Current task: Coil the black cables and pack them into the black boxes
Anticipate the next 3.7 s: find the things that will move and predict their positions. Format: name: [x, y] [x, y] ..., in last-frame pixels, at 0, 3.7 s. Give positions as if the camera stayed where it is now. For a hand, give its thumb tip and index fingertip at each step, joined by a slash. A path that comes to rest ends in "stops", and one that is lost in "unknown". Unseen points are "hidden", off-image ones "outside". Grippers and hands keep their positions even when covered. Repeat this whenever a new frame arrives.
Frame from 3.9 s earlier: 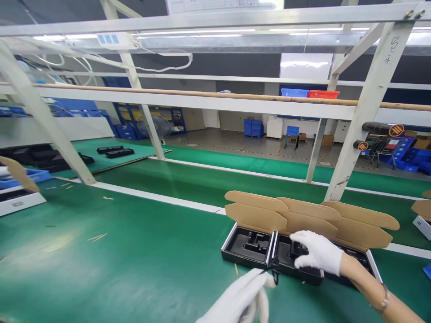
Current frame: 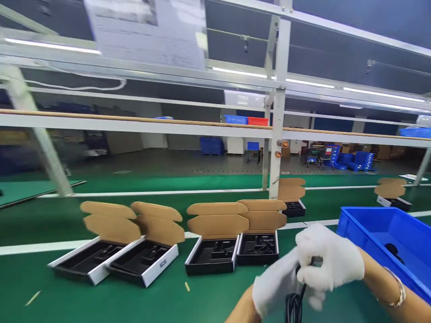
black cable: [295, 296] [245, 239]
right hand: [301, 271]/[312, 278] [254, 234]/[252, 233]

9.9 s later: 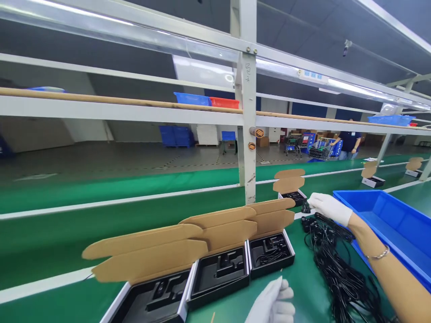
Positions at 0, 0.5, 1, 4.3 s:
black cable: [308, 215] [210, 299] [171, 293] [197, 273]
left hand: [281, 275]/[284, 287] [219, 266]/[236, 273] [190, 264]/[203, 281] unknown
right hand: [309, 200]/[315, 209] [251, 269]/[258, 275] [249, 149]/[253, 145] [229, 258]/[219, 251]

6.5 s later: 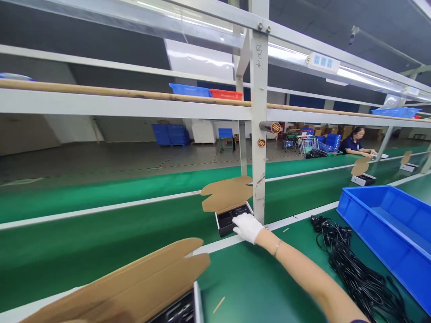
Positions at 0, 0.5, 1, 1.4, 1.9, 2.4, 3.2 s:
black cable: hidden [326, 227] [331, 212] [306, 238] [299, 237] [307, 218] [301, 227]
bundle of black cables: [356, 271] [356, 271] [356, 271] [356, 271] [367, 277] [361, 281] [361, 281]

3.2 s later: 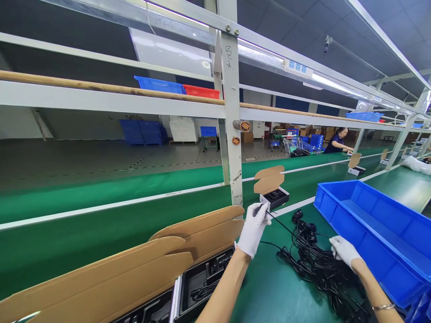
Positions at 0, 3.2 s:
black cable: [276, 222] outside
left hand: [271, 205]/[267, 206] [141, 293]/[178, 292]
right hand: [328, 236]/[328, 240] [195, 241]/[195, 233]

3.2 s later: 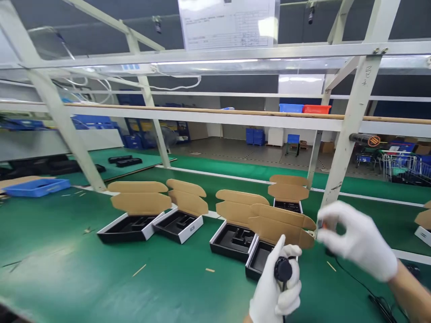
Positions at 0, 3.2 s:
black cable: [284, 274] [277, 267]
left hand: [284, 237]/[301, 252] [263, 258]/[271, 273]
right hand: [319, 223]/[318, 217] [285, 257]/[282, 245]

